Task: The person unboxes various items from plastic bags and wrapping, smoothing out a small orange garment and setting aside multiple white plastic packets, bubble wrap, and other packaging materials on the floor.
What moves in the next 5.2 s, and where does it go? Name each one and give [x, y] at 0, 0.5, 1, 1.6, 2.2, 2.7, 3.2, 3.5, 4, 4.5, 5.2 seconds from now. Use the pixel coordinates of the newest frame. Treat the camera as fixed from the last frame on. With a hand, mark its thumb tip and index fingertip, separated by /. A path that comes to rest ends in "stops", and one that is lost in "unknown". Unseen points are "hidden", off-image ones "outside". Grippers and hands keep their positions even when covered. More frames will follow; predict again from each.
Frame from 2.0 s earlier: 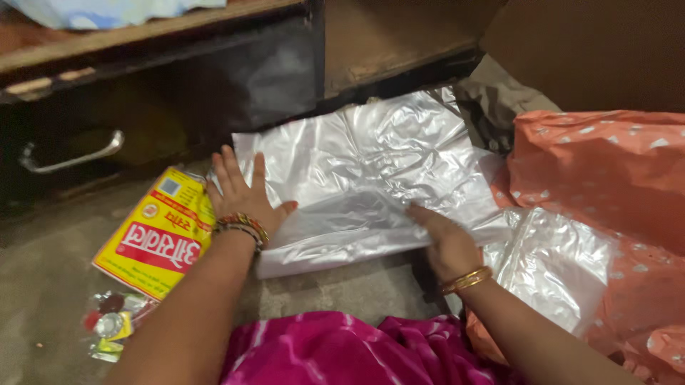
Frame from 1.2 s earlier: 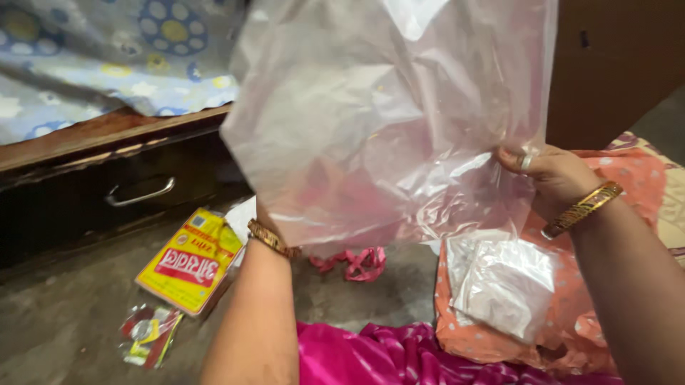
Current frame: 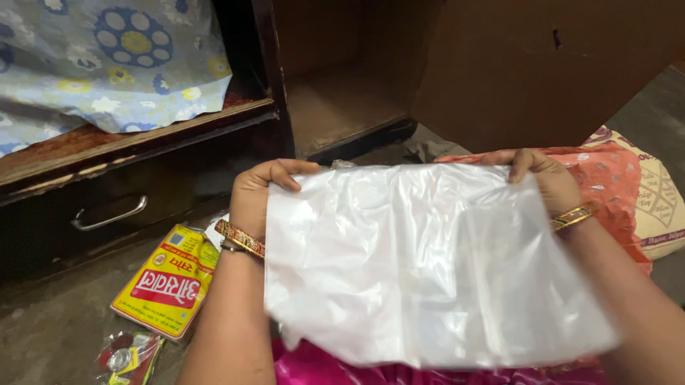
large clear plastic bag: [423, 262] [379, 267] [379, 275] [377, 274] [378, 269] [380, 269] [376, 269] [374, 265] [376, 267] [369, 270] [365, 270]
left hand: [295, 186]/[297, 183] [297, 194]/[300, 189] [330, 234]/[337, 226] [315, 299]/[318, 297] [333, 252]/[334, 250] [337, 285]/[343, 286] [315, 330]/[313, 329] [308, 329]/[311, 326] [334, 300]/[342, 262] [331, 329]/[322, 258] [334, 330]/[321, 261]
right hand: [509, 177]/[516, 179] [442, 245]/[448, 216] [438, 244]/[443, 218] [429, 246]/[438, 220] [343, 285]/[348, 268] [359, 265]/[356, 264] [358, 277]/[352, 271] [350, 329]/[336, 306] [346, 327]/[330, 316] [378, 293]/[379, 261] [412, 266]/[419, 236]

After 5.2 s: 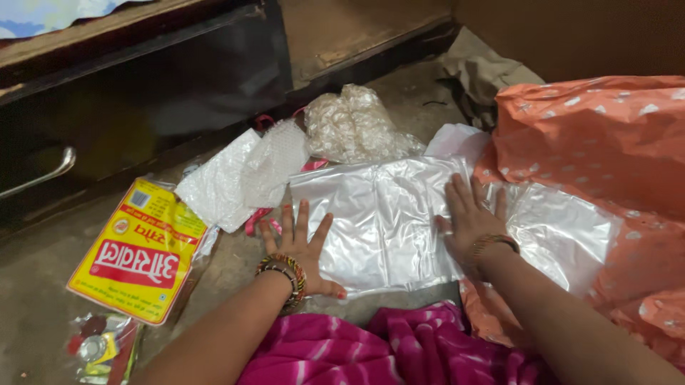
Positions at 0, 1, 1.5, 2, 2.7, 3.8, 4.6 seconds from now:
large clear plastic bag: [380, 225] [389, 225] [393, 225] [400, 225] [425, 127] [389, 195] [365, 193]
left hand: [344, 299]/[326, 214] [446, 203]/[417, 164] [363, 213]/[324, 164] [373, 246]/[329, 172] [302, 124]/[293, 110] [342, 165]/[356, 176] [326, 198]/[332, 198]
right hand: [438, 218]/[449, 182] [429, 215]/[442, 166] [419, 210]/[446, 165] [450, 189]/[475, 182] [458, 222]/[441, 210] [404, 198]/[410, 180] [360, 177]/[349, 155]

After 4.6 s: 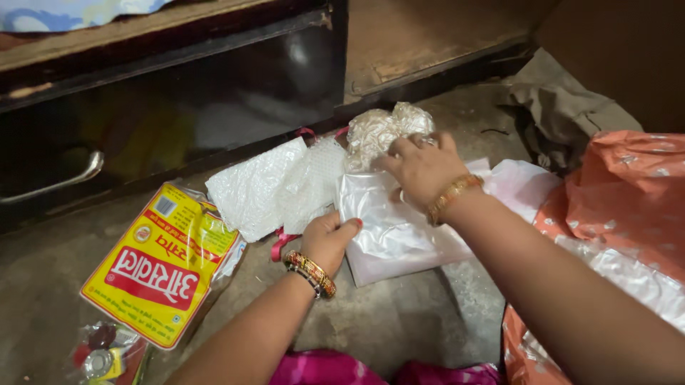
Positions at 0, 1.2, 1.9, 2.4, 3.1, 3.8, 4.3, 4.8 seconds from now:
large clear plastic bag: [401, 225] [416, 222] [398, 223] [405, 223] [401, 222] [410, 218] [458, 212] [469, 260]
bunched pink ribbon: hidden hidden hidden hidden hidden hidden [435, 171] [454, 236]
left hand: [358, 224]/[364, 223] [365, 225]/[357, 174] [389, 283]/[359, 189] [375, 295]/[363, 194] [381, 291]/[365, 189] [379, 293]/[367, 189] [402, 245]/[396, 148] [422, 265]/[449, 240]
right hand: [399, 207]/[389, 181] [368, 245]/[357, 209] [405, 188]/[440, 151] [434, 201]/[457, 158] [431, 198]/[453, 167] [439, 186]/[465, 170] [525, 245]/[517, 220] [571, 301]/[551, 261]

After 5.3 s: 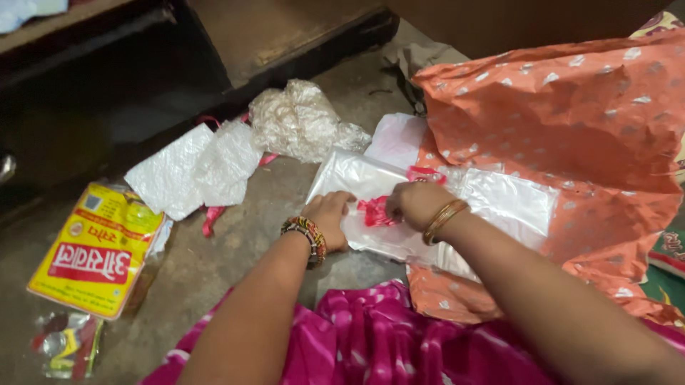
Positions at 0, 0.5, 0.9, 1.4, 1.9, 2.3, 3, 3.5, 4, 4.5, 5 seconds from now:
large clear plastic bag: [377, 205] [372, 208] [361, 200] [366, 200] [381, 201] [388, 198] [385, 201] [386, 194] [387, 196] [380, 195] [390, 206]
bunched pink ribbon: [380, 210] [495, 191] outside outside stops
left hand: [346, 247]/[357, 201] [356, 226]/[372, 214] [343, 225]/[361, 210] [355, 232]/[388, 218] [368, 228]/[396, 219] [375, 230]/[402, 218] [361, 244]/[374, 219] [408, 247]/[405, 232] [404, 229]/[403, 213] [402, 241]/[415, 240] [392, 228]/[399, 226]
right hand: [402, 215]/[394, 215] [574, 191]/[522, 171] outside [432, 208]/[425, 191] [440, 259]/[437, 253] [429, 248]/[428, 238] [396, 229]/[401, 198] [433, 240]/[430, 237] [379, 218]/[384, 190] [419, 210]/[415, 204] [393, 219]/[414, 187]

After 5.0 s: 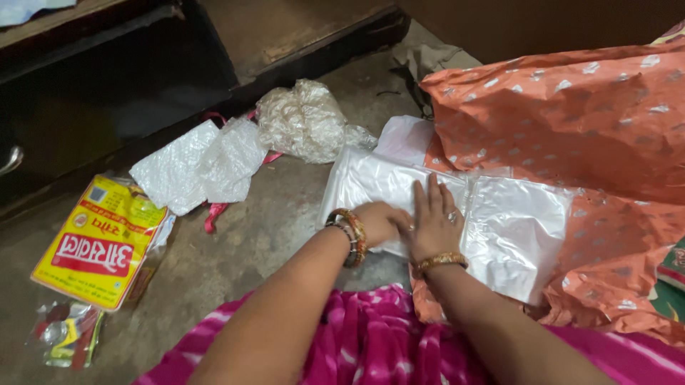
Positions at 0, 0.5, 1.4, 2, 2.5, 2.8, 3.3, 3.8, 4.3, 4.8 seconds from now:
large clear plastic bag: [394, 203] [393, 207] [393, 202] [404, 141] [528, 213] [497, 217] [480, 222] [472, 215] [455, 211] [457, 207]
stack of folded clear plastic bags: [516, 235] [516, 235] [516, 235] [516, 235] [516, 235] [516, 235] [481, 224] [477, 220] [460, 214] [471, 212]
left hand: [395, 226]/[403, 224] [405, 202]/[386, 162] [349, 187]/[326, 165] [360, 123]/[360, 108] [501, 243]/[480, 208] [480, 252]/[451, 218] [465, 223]/[431, 202] [461, 209]/[426, 173] [473, 221]/[476, 184] [485, 230]/[471, 183]
right hand: [397, 217]/[419, 185] [395, 224]/[414, 184] [394, 213]/[409, 177] [444, 204]/[443, 168] [556, 213]/[574, 186] [526, 221]/[540, 201] [493, 216]/[499, 213] [486, 214]/[480, 204] [477, 219]/[472, 201] [474, 212]/[506, 199]

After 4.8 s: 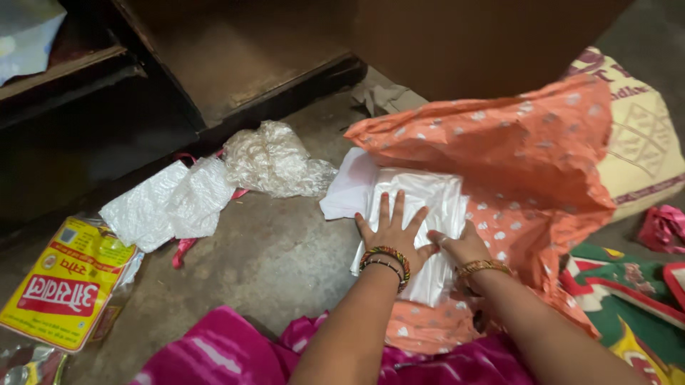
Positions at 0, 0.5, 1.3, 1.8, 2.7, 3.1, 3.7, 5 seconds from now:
large clear plastic bag: [415, 230] [408, 220] [399, 233] stops
crumpled yellowish plastic wrap: [274, 161] [274, 161] [274, 161] [251, 159] [277, 118] [269, 170] [451, 205] outside
left hand: [437, 251]/[424, 208] [431, 252]/[417, 217] [258, 170]/[243, 149] [2, 143]/[25, 127] [127, 113]/[117, 80] [199, 171]/[184, 140] [299, 197]/[307, 177] [192, 150]/[129, 102]
right hand: [434, 234]/[466, 221] [434, 221]/[470, 192] [444, 209]/[473, 165] [272, 204]/[279, 177] [337, 164]/[311, 151] [356, 162]/[338, 152] [614, 155]/[584, 151] [468, 163]/[478, 120]

